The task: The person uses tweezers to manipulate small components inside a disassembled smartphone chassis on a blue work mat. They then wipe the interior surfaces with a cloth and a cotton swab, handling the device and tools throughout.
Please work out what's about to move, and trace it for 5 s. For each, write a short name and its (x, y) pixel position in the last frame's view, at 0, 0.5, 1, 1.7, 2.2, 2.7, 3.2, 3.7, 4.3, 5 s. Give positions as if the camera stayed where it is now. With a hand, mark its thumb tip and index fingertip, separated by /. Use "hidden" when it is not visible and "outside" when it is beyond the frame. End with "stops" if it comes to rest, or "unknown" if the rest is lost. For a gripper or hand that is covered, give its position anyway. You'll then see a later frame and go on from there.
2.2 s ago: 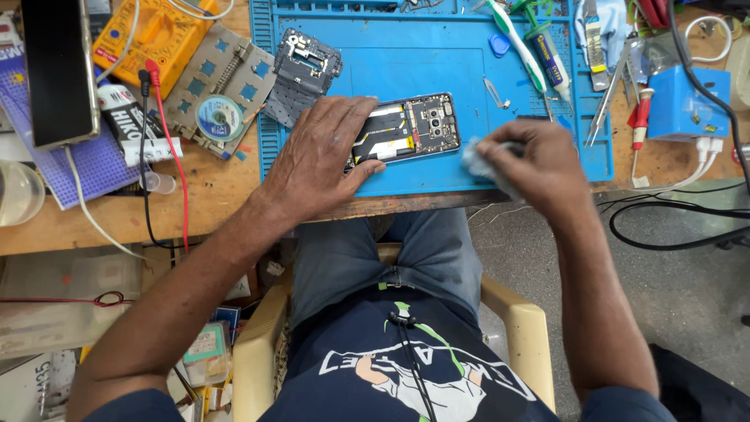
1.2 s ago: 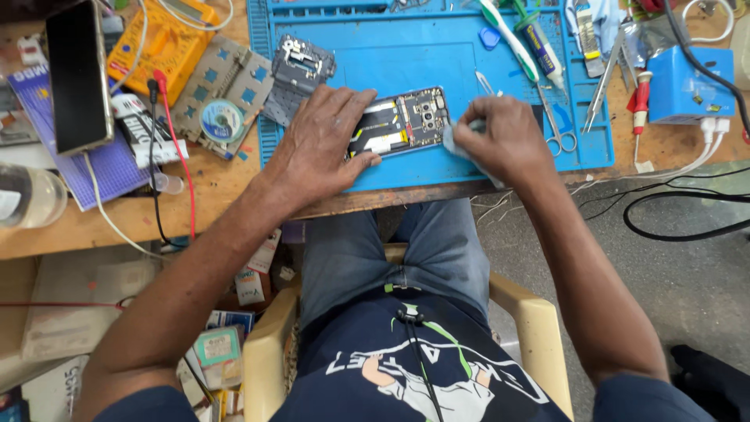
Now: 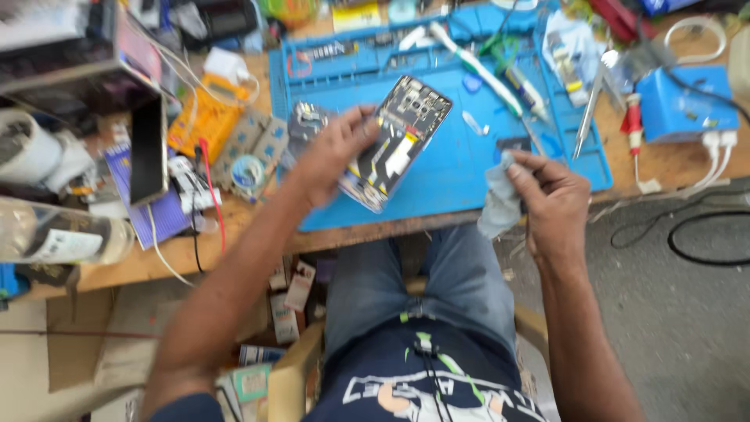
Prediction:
disassembled smartphone chassis: (395, 142) (398, 135) (386, 131) (317, 142) (104, 211) (146, 216) (299, 184) (374, 166) (396, 171) (397, 170)
light blue-grey wiping cloth: (500, 199) (438, 188) (445, 206) (517, 178) (364, 179) (438, 160) (571, 127) (566, 236) (496, 199) (472, 174)
left hand: (382, 129)/(391, 115) (392, 134)/(384, 115) (377, 131)/(371, 114) (262, 141)/(286, 109) (7, 279)/(48, 202) (57, 266)/(103, 197) (241, 184)/(270, 148) (345, 167)/(336, 138) (377, 209)/(353, 147) (432, 197)/(430, 148)
right hand: (509, 169)/(511, 153) (432, 167)/(436, 154) (443, 183)/(439, 172) (521, 156)/(524, 148) (374, 195)/(360, 185) (462, 170)/(450, 157) (596, 152)/(579, 131) (598, 224)/(595, 221) (496, 187)/(496, 175) (462, 163)/(470, 161)

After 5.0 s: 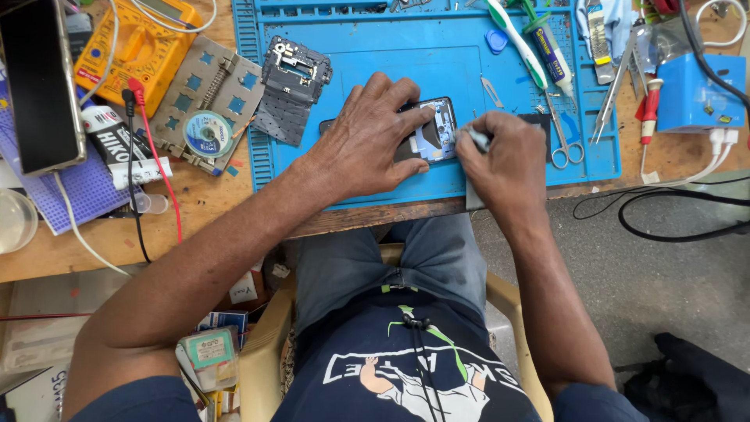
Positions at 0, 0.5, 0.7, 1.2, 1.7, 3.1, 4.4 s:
disassembled smartphone chassis: (391, 137) (395, 138) (395, 138) (398, 136) (390, 143) (402, 142) (406, 141)
light blue-grey wiping cloth: (477, 150) (477, 151) (469, 117) (564, 30) (527, 6) stops
metal tweezers: (613, 90) (613, 90) (613, 90) (604, 94) (599, 97) (512, 216) (507, 152)
left hand: (426, 170)/(429, 113) (429, 170)/(433, 113) (429, 169)/(433, 114) (432, 167)/(434, 105) (419, 91)/(425, 80) (423, 170)/(436, 127) (435, 170)/(423, 118)
right hand: (461, 133)/(469, 131) (462, 127)/(474, 127) (459, 112)/(471, 110) (583, 13)/(576, 30) (581, 115)/(611, 93) (474, 167)/(482, 157) (463, 115)/(470, 105)

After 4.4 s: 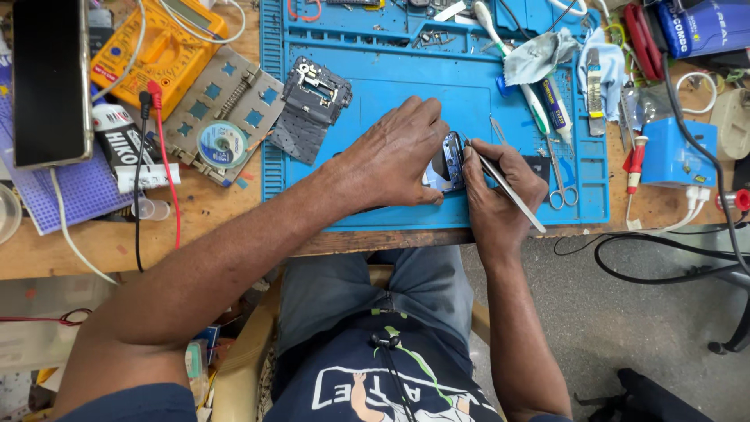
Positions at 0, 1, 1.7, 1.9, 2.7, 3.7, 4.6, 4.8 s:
disassembled smartphone chassis: (410, 168) (408, 167) (410, 168) (411, 167) (411, 166) (395, 165) (400, 163) (403, 161)
light blue-grey wiping cloth: (538, 56) (538, 56) (538, 56) (538, 56) (538, 56) (526, 60) (429, 129) (455, 124)
metal tweezers: (507, 189) (499, 187) (518, 155) (529, 145) (524, 163) (567, 160) stops
left hand: (436, 198)/(429, 147) (434, 200)/(425, 139) (437, 200)/(425, 139) (435, 200)/(425, 140) (437, 193)/(426, 140) (423, 199)/(422, 123) (397, 206)/(401, 122) (396, 204)/(401, 119)
right hand: (468, 150)/(475, 140) (460, 148)/(468, 140) (465, 134)/(468, 130) (466, 131)/(469, 127) (475, 138)/(480, 133) (541, 83)/(563, 67) (437, 124)/(433, 118) (451, 120)/(449, 113)

